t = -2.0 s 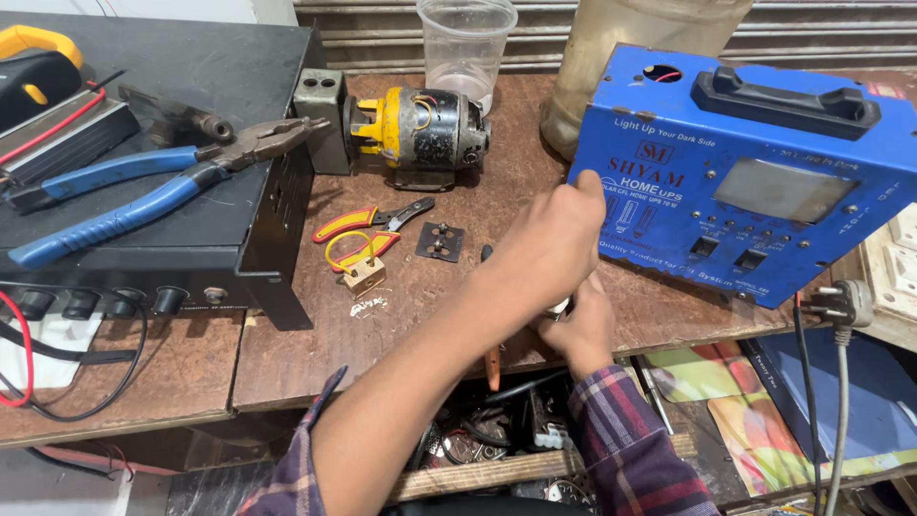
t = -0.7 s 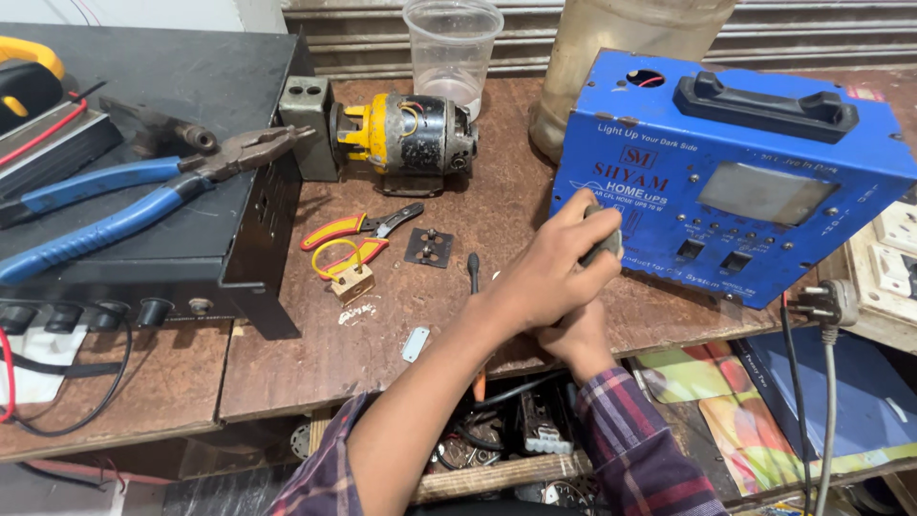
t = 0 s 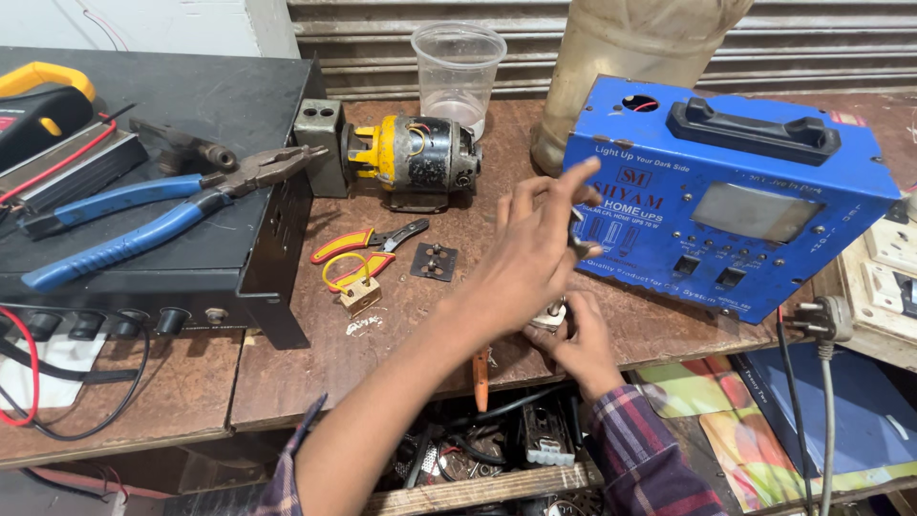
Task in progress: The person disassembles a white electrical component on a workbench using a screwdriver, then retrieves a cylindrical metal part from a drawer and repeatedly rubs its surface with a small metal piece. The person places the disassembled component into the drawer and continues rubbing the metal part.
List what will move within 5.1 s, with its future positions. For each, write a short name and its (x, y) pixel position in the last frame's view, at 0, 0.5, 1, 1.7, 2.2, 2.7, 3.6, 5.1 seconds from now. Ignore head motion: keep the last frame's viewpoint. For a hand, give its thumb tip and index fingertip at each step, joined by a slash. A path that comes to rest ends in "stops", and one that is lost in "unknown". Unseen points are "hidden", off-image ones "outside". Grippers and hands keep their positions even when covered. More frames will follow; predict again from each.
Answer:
white three-pin plug: (549, 315) (540, 299) (538, 297) (543, 295) (551, 301) (537, 315) (549, 307) (557, 322)
flat multi-spanner with rod handle: (576, 236) (480, 235) (487, 244) stops
small flat metal strip: (419, 352) (419, 352) (419, 352) (419, 352) (419, 352) (425, 350) (435, 345) (527, 307)
left hand: (564, 250)/(589, 163) (505, 259)/(541, 206) (505, 260)/(521, 217) (498, 304)/(531, 274) (521, 310)/(538, 262) (444, 284)/(438, 251) (427, 354)/(428, 326) (527, 321)/(518, 315)
right hand: (526, 331)/(550, 295) (543, 308)/(546, 312) (549, 301)/(546, 314) (541, 318)/(562, 293) (532, 314)/(560, 284) (521, 322)/(543, 316) (528, 318)/(553, 281) (541, 328)/(566, 293)

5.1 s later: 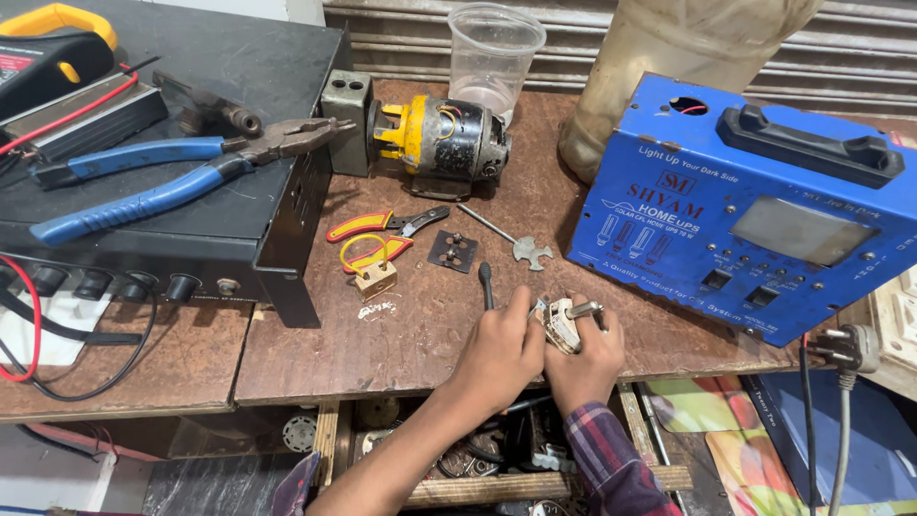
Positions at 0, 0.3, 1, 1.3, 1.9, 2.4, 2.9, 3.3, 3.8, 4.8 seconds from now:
small flat metal strip: (539, 307) (538, 311) (547, 337) (533, 300) (543, 308) (546, 306) (545, 315) (549, 312) stops
orange-handled screwdriver: (489, 304) (489, 304) (489, 304) (497, 321) (469, 290) stops
left hand: (536, 320)/(527, 314) (536, 324)/(527, 318) (552, 340)/(549, 325) (529, 309)/(521, 298) (538, 315)/(531, 305) (543, 315)/(536, 302) (543, 332)/(534, 318) (548, 328)/(541, 313) (558, 344)/(547, 326) (555, 337)/(545, 331)

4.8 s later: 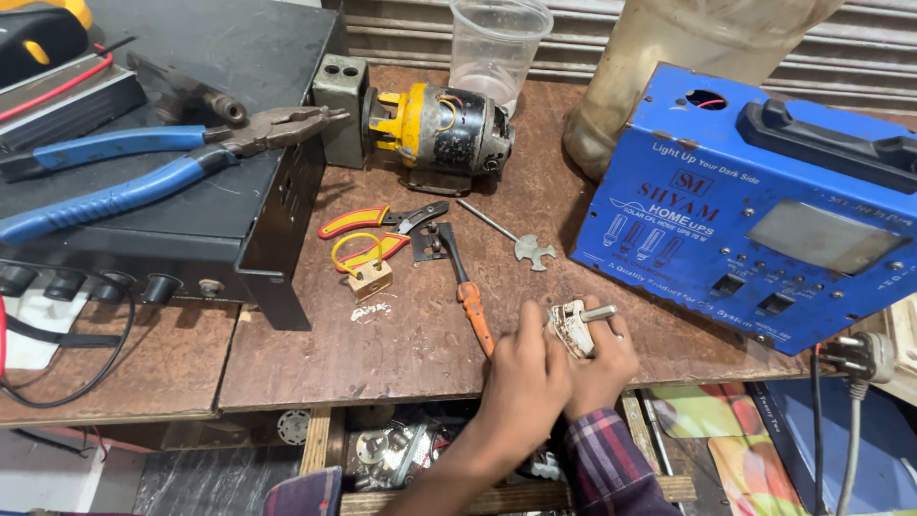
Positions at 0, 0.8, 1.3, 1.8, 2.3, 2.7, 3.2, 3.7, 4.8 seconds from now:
white three-pin plug: (575, 327) (579, 322) (577, 326) (584, 323) (583, 323) (586, 322) (592, 318) stops
small flat metal strip: (553, 317) (557, 311) (554, 313) (560, 313) (560, 313) (564, 312) (569, 305) (573, 309) hidden
left hand: (555, 337)/(545, 330) (569, 352)/(558, 340) (556, 325)/(547, 321) (557, 324)/(551, 322) (560, 324)/(555, 317) (566, 325)/(561, 316) (569, 320)/(564, 312) (574, 323)/(568, 311) (584, 323)/(580, 318)
right hand: (555, 327)/(588, 300) (560, 326)/(588, 301) (560, 324)/(588, 299) (564, 323)/(596, 298) (566, 322)/(595, 299) (568, 326)/(600, 298) (572, 318)/(601, 292) (576, 313)/(600, 295) (580, 316)/(604, 293)

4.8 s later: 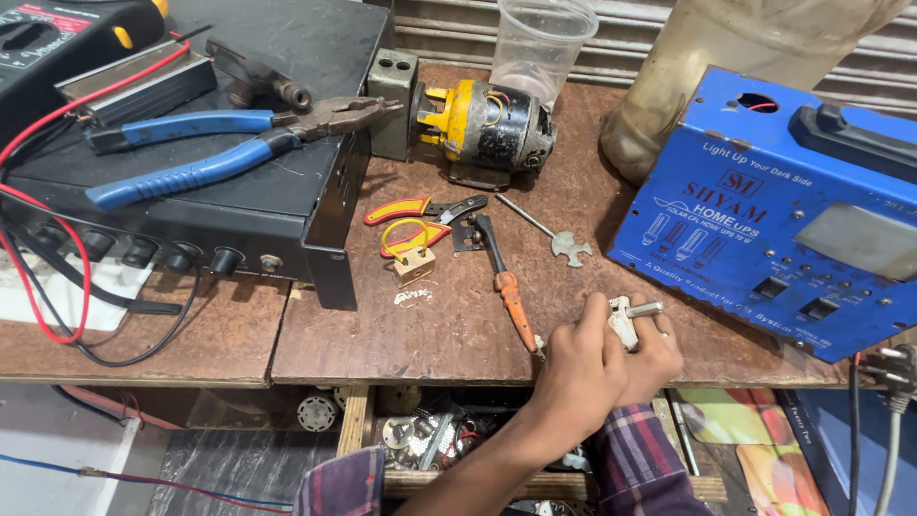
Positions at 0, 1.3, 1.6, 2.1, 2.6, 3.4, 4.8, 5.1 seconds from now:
left hand: (612, 324)/(608, 319) (601, 325)/(598, 321) (608, 314)/(605, 307) (601, 312)/(598, 306) (602, 308)/(600, 304) (598, 319)/(593, 314) (587, 309)/(584, 304) (591, 310)/(586, 309)

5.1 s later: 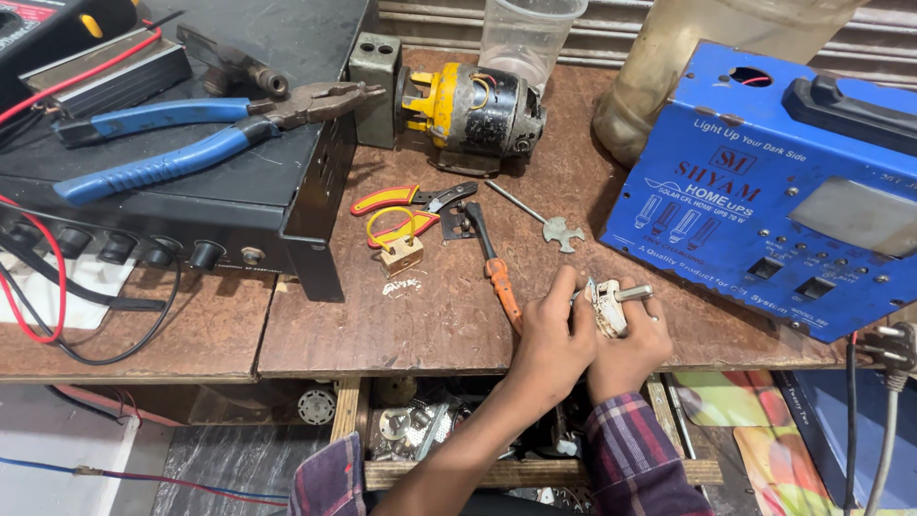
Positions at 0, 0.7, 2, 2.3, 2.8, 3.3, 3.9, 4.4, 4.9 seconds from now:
left hand: (586, 297)/(581, 295) (588, 303)/(586, 296) (590, 308)/(582, 303) (590, 317)/(582, 308) (584, 314)/(575, 305) (587, 309)/(575, 303) (580, 313)/(567, 307) (585, 308)/(581, 298) (591, 308)/(590, 304)

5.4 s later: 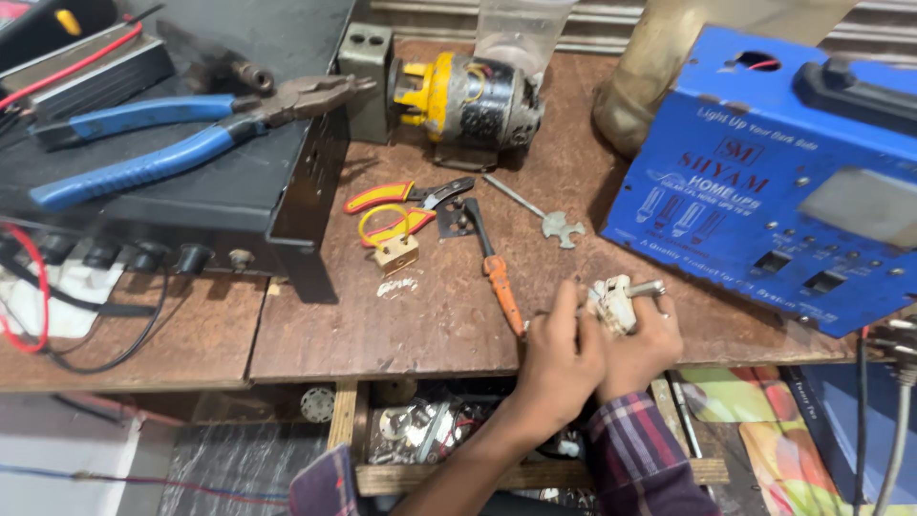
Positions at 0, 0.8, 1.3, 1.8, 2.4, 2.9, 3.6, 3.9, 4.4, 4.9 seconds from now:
white three-pin plug: (615, 304) (614, 304) (622, 304) (628, 302) (621, 299) (621, 274) (630, 275) (640, 271) (622, 279) (607, 282)
small flat metal strip: (586, 301) (581, 299) (600, 307) (601, 287) (602, 288) (573, 248) (593, 252) (573, 244) (576, 253) (584, 256)
left hand: (590, 311)/(590, 302) (583, 305)/(579, 301) (594, 314)/(601, 302) (602, 297)/(604, 290) (600, 298)/(604, 288) (573, 253)/(569, 244) (577, 269)/(584, 244) (565, 260)/(564, 241) (553, 267)/(570, 242) (576, 262)/(574, 254)
right hand: (592, 307)/(628, 277) (597, 304)/(632, 276) (605, 302)/(633, 272) (605, 292)/(637, 272) (600, 294)/(626, 273) (613, 289)/(619, 249) (613, 283)/(635, 247) (615, 273)/(678, 253) (606, 292)/(634, 265) (586, 292)/(614, 271)

